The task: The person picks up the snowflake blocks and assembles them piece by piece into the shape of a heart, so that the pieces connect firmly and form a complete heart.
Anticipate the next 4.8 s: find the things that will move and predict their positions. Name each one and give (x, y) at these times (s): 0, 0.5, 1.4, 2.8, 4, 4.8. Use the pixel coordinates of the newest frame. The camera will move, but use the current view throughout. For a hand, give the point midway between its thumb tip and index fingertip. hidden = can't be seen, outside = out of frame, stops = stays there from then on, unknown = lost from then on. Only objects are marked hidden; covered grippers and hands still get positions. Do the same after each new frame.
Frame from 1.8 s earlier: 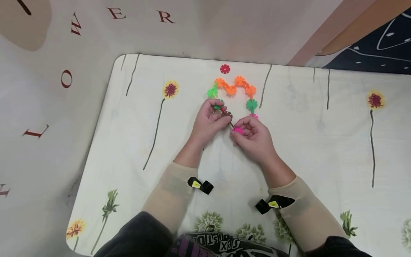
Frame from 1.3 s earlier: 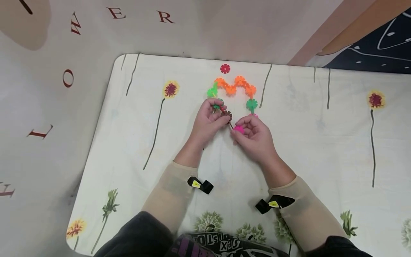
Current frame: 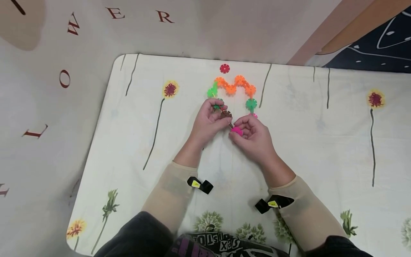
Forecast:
right hand: (228, 130) (228, 130) (227, 131) (230, 129) (243, 119) (234, 121)

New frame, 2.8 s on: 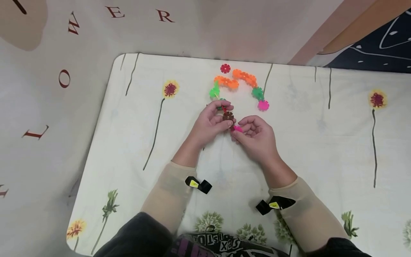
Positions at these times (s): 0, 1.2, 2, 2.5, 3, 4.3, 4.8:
multicolored snowflake block heart: (234, 87) (239, 89) (238, 97) (237, 97) (238, 97) (244, 99) (245, 98)
left hand: (225, 112) (227, 115) (229, 115) (231, 120) (229, 119) (227, 116) (227, 117)
right hand: (231, 129) (243, 119) (235, 121) (235, 121) (238, 119) stops

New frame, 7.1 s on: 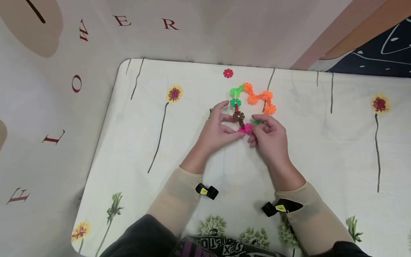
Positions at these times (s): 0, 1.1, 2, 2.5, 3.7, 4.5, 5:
multicolored snowflake block heart: (252, 101) (252, 103) (250, 101) (249, 102) (245, 94) stops
left hand: (232, 118) (234, 136) (231, 125) stops
right hand: (246, 121) (247, 122) (250, 123) (230, 132) (231, 129) (234, 131) (233, 133)

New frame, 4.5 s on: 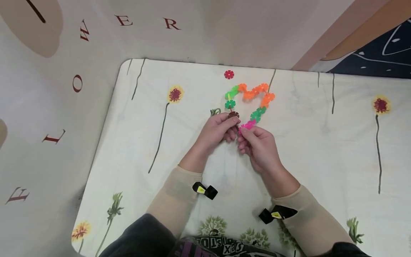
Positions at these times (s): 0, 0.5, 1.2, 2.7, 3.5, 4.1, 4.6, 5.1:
right hand: (236, 132) (234, 134) (232, 134) (237, 130) (239, 129) (236, 129) (239, 131) (243, 126)

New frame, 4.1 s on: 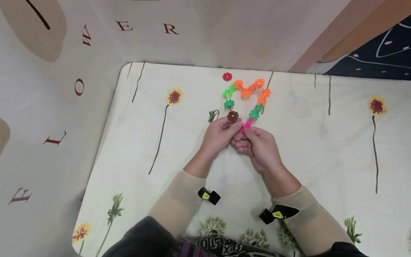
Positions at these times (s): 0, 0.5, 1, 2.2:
left hand: (236, 122) (229, 118) (230, 121) (227, 125)

